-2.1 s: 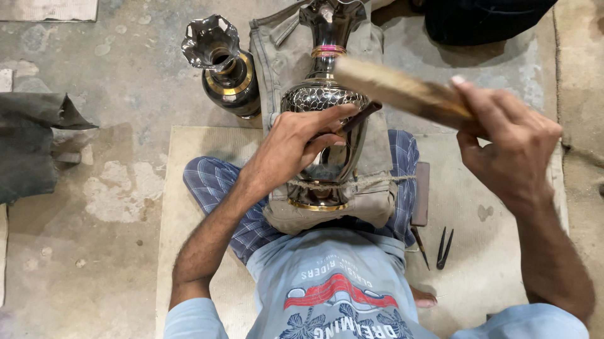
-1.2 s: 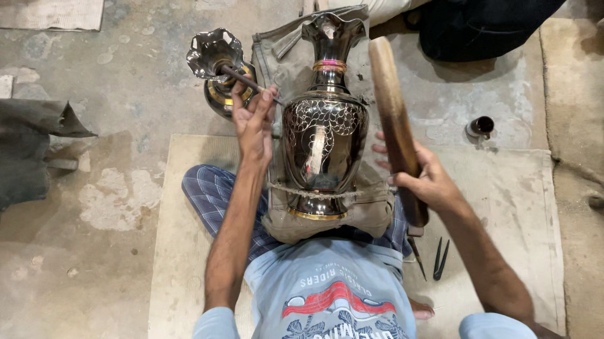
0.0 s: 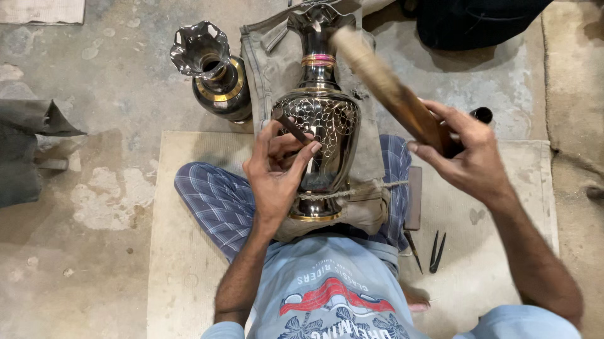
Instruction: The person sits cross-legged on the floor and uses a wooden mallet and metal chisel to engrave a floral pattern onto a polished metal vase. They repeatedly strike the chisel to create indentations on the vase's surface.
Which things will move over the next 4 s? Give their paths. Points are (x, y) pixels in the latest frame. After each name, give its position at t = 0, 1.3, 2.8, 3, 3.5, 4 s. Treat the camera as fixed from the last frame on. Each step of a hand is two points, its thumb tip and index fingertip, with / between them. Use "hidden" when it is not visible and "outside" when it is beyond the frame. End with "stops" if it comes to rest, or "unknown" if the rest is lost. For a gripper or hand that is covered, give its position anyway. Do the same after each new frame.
wooden mallet: (396, 94) (401, 92) (433, 131) (420, 119) (434, 89) (412, 86)
metal chisel: (297, 132) (306, 136) (366, 137) (361, 133) (341, 118) (309, 125)
left hand: (314, 146)/(288, 117) (318, 144)/(297, 122) (342, 156)/(366, 126) (340, 151)/(362, 118) (334, 141)/(339, 105) (322, 144)/(305, 114)
right hand: (411, 147)/(420, 106) (414, 86)/(369, 54) (441, 146)/(459, 125) (447, 132)/(453, 107) (463, 106)/(452, 66) (435, 89)/(395, 51)

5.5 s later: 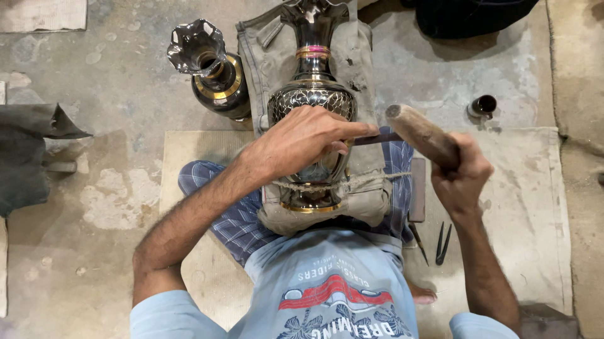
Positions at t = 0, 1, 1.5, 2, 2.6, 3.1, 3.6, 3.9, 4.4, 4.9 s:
wooden mallet: (427, 138) (454, 173) (404, 104) (369, 47) (328, 40) (410, 51) (397, 83) (481, 91) (505, 128) (477, 53)
metal chisel: (373, 139) (370, 157) (296, 112) (294, 120) (298, 119) (321, 109) (356, 120) (364, 134) (361, 136) (343, 114)
left hand: (346, 152)/(375, 126) (335, 155)/(374, 144) (311, 130)/(291, 100) (314, 134)/(290, 108) (317, 135)/(291, 107) (325, 135)/(315, 100) (336, 143)/(353, 108) (337, 147)/(365, 121) (338, 153)/(364, 122) (330, 138)/(338, 100)
right hand: (437, 152)/(442, 140) (429, 150)/(440, 149) (435, 144)/(436, 102) (431, 56)/(400, 12) (399, 68)/(354, 21) (438, 78)/(423, 33) (438, 123)/(432, 80) (452, 135)/(483, 98) (451, 139)/(484, 111) (452, 103)/(457, 69)

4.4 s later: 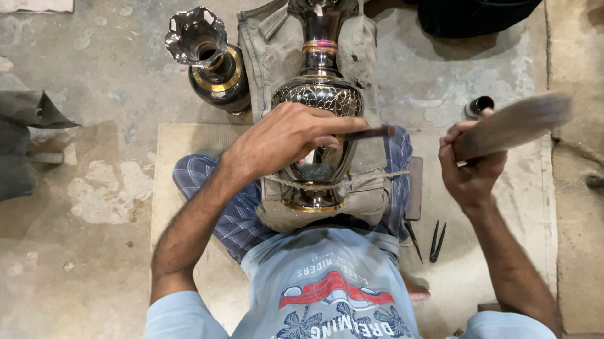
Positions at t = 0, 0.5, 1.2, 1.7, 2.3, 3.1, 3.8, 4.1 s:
wooden mallet: (505, 130) (483, 54) (395, 49) (372, 53) (405, 44) (399, 26) (397, 97) (487, 97)
metal chisel: (364, 135) (347, 112) (313, 109) (298, 116) (296, 107) (316, 101) (357, 120) (362, 132)
left hand: (340, 151)/(368, 120) (333, 136)/(343, 98) (321, 131)/(308, 97) (318, 135)/(292, 108) (315, 126)/(288, 99) (325, 129)/(309, 95) (336, 140)/(360, 106) (337, 146)/(366, 121)
right hand: (451, 139)/(486, 113) (455, 103)/(463, 70) (449, 65)/(408, 13) (421, 55)/(371, 19) (432, 54)/(391, 18) (433, 53)/outside (445, 126)/(429, 91) (452, 133)/(462, 113)

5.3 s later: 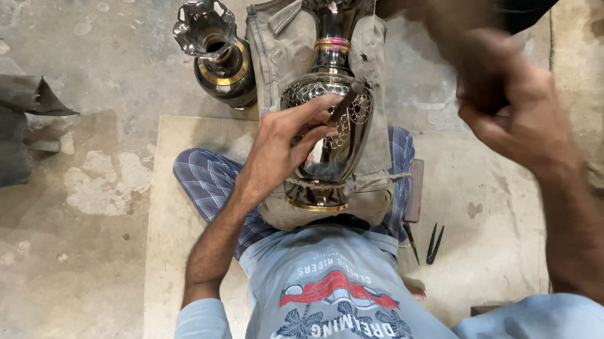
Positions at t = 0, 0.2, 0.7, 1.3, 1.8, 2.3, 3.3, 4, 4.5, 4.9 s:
wooden mallet: (467, 47) (462, 37) (393, 32) (367, 18) (331, 44) (393, 38) (385, 49) (413, 91) (494, 111) (430, 139)
metal chisel: (343, 106) (327, 103) (318, 100) (298, 111) (295, 117) (296, 102) (320, 97) (347, 110) (358, 128) (361, 144)
left hand: (328, 132)/(335, 94) (325, 129)/(321, 91) (324, 129)/(311, 92) (317, 130)/(294, 104) (317, 132)/(292, 110) (315, 119)/(289, 94) (325, 123)/(311, 87) (333, 131)/(347, 92) (335, 140)/(363, 116) (330, 141)/(362, 131)
right hand: (463, 95)/(470, 35) (458, 70)/(467, 18) (452, 56)/(416, 10) (425, 45)/(383, 1) (396, 38)/(344, 16) (435, 42)/(390, 10) (440, 54)/(406, 12) (456, 109)/(454, 77) (467, 127)/(482, 113) (465, 130)/(470, 114)

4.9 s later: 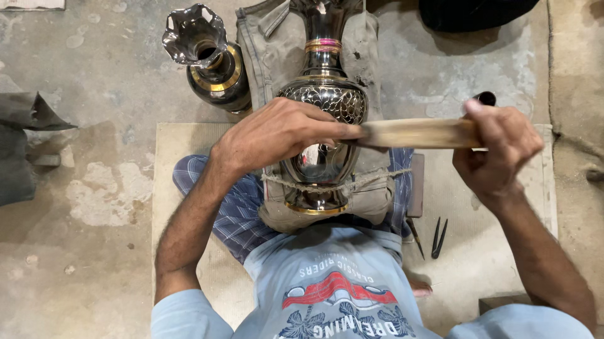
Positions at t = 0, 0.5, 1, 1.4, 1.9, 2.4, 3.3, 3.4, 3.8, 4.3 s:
wooden mallet: (429, 134) (438, 93) (420, 51) (431, 19) (394, 8) (388, 9) (355, 13) (381, 6) (390, 23) (453, 48)
metal chisel: (359, 143) (348, 115) (329, 105) (310, 97) (300, 100) (295, 110) (294, 94) (297, 91) (318, 88) (348, 104)
left hand: (327, 142)/(359, 130) (331, 134)/(346, 102) (322, 128)/(323, 90) (319, 126)/(304, 90) (315, 127)/(295, 96) (315, 133)/(288, 105) (315, 116)/(289, 87) (315, 115)/(291, 85) (325, 118)/(313, 80) (334, 129)/(346, 91)
right hand: (465, 123)/(469, 107) (469, 92)/(475, 69) (474, 75)/(456, 24) (446, 51)/(435, 16) (410, 47)/outside (440, 39)/outside (423, 35)/(429, 11) (424, 41)/(431, 5) (450, 44)/outside (461, 82)/(468, 35)

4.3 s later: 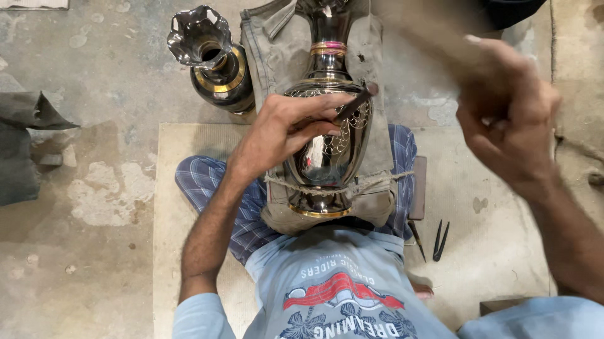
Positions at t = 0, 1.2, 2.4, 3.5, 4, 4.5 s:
wooden mallet: (458, 52) (486, 179) (511, 51) (401, 40) (423, 54) (380, 23)
metal chisel: (352, 106) (364, 148) (338, 97) (314, 100) (309, 86) (308, 87)
left hand: (338, 132)/(350, 94) (316, 135)/(367, 129) (328, 124)/(331, 84) (324, 130)/(309, 95) (324, 113)/(305, 80) (326, 114)/(302, 78)
right hand: (465, 85)/(473, 38) (462, 145)/(474, 137) (480, 80)/(496, 30) (460, 47)/(426, 6) (470, 75)/(425, 27) (445, 49)/(438, 22)

